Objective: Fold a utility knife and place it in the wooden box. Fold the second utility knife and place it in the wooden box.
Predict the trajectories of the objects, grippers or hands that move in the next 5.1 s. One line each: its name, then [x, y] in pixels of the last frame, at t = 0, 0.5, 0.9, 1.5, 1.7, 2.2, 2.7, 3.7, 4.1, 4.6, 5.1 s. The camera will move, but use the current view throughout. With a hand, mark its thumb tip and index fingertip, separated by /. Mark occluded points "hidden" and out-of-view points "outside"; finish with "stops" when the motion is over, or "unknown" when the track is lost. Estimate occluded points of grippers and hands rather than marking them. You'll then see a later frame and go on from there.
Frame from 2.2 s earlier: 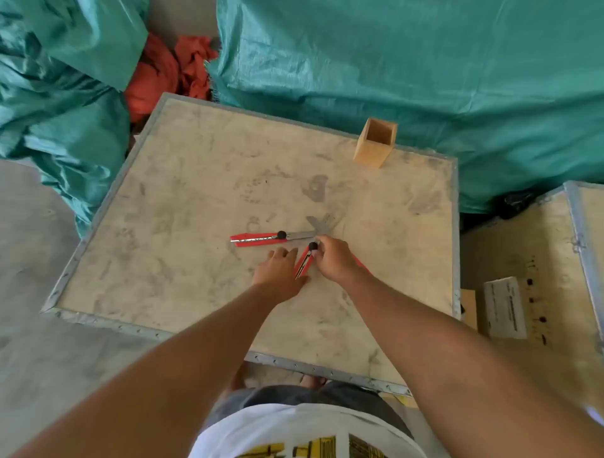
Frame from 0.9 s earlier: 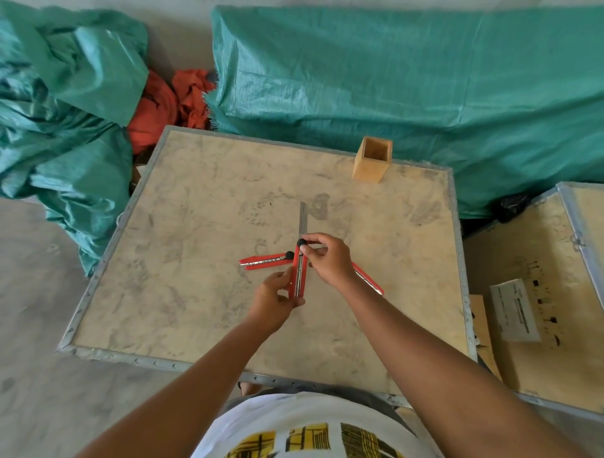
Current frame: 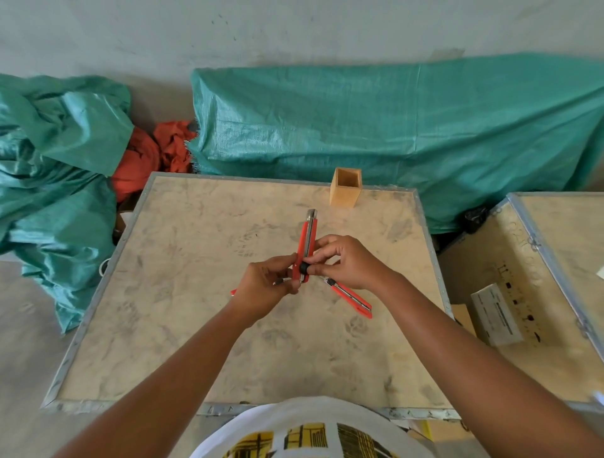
red utility knife: [306, 247] [310, 253] [310, 249] [331, 236] [345, 217] [363, 160] [353, 177] stops
red utility knife: [234, 292] [234, 292] [234, 292] [234, 292] [234, 292] [234, 292] [234, 292] [234, 292] [262, 287] [255, 285] [259, 265]
left hand: [296, 286]/[303, 258] [303, 300]/[307, 265] [304, 298]/[307, 264] [326, 279]/[329, 243] [337, 252]/[341, 221] [351, 183]/[350, 163] [348, 188]/[336, 167] [264, 261]/[265, 248] [246, 297]/[253, 287] [245, 299]/[251, 289] [247, 284]/[255, 265]
right hand: [309, 270]/[302, 259] [310, 275]/[310, 267] [308, 277]/[311, 265] [338, 241]/[335, 230] [351, 219]/[348, 202] [367, 161]/[367, 148] [363, 173]/[359, 164] [284, 263]/[283, 257] [271, 292]/[280, 282] [271, 278]/[273, 275] [273, 247]/[272, 238]

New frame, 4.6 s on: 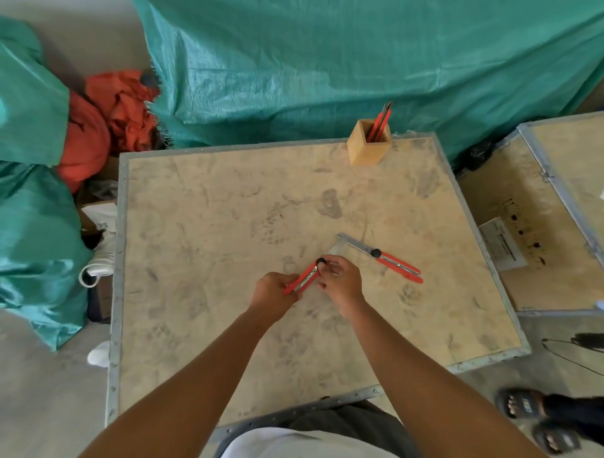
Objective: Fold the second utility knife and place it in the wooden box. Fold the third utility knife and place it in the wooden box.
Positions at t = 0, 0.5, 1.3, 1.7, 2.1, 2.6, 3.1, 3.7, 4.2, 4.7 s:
red utility knife: [306, 278] [326, 263] [400, 214] [419, 212] [430, 197] [418, 130] [375, 117] [380, 124] [389, 136] [389, 136]
left hand: [300, 297]/[302, 283] [318, 288]/[322, 265] [399, 249]/[395, 226] [415, 247]/[417, 223] [425, 227]/[431, 206] [406, 151]/[412, 136] [376, 141]/[351, 125] [380, 144]/[360, 131] [386, 231]/[358, 223] [402, 284]/[389, 267]
right hand: [320, 266]/[320, 262] [336, 239]/[331, 228] [414, 249]/[409, 234] [428, 249]/[426, 230] [443, 212]/[438, 198] [427, 132]/[424, 121] [384, 117]/[380, 111] [392, 129]/[387, 118] [396, 209]/[389, 203] [388, 261]/[372, 256]

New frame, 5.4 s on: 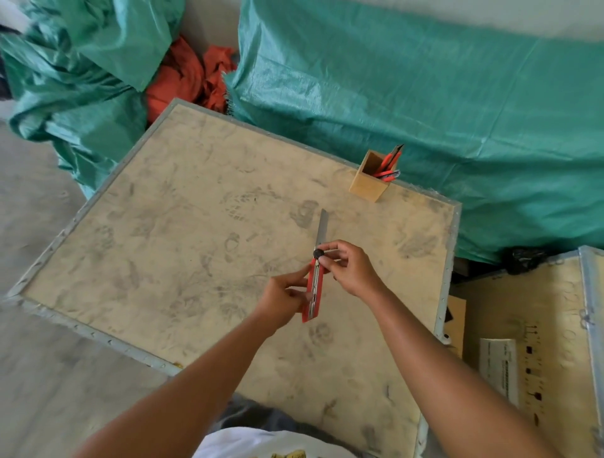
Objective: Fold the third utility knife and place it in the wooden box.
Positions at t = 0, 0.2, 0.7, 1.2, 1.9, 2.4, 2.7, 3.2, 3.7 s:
red utility knife: [313, 286] [298, 280] [262, 255] [243, 220] [288, 240] [313, 234] [333, 212] [391, 145] [384, 146]
left hand: [307, 297]/[313, 269] [295, 291]/[299, 266] [249, 268]/[260, 243] [225, 238]/[241, 214] [268, 263]/[283, 234] [295, 255]/[306, 229] [315, 231]/[330, 207] [373, 163]/[386, 145] [364, 175]/[370, 147]
right hand: [321, 259]/[320, 251] [312, 250]/[311, 242] [266, 257]/[263, 242] [234, 247]/[234, 229] [269, 272]/[279, 258] [296, 259]/[309, 243] [339, 216]/[342, 196] [397, 153]/[398, 136] [388, 153]/[387, 141]

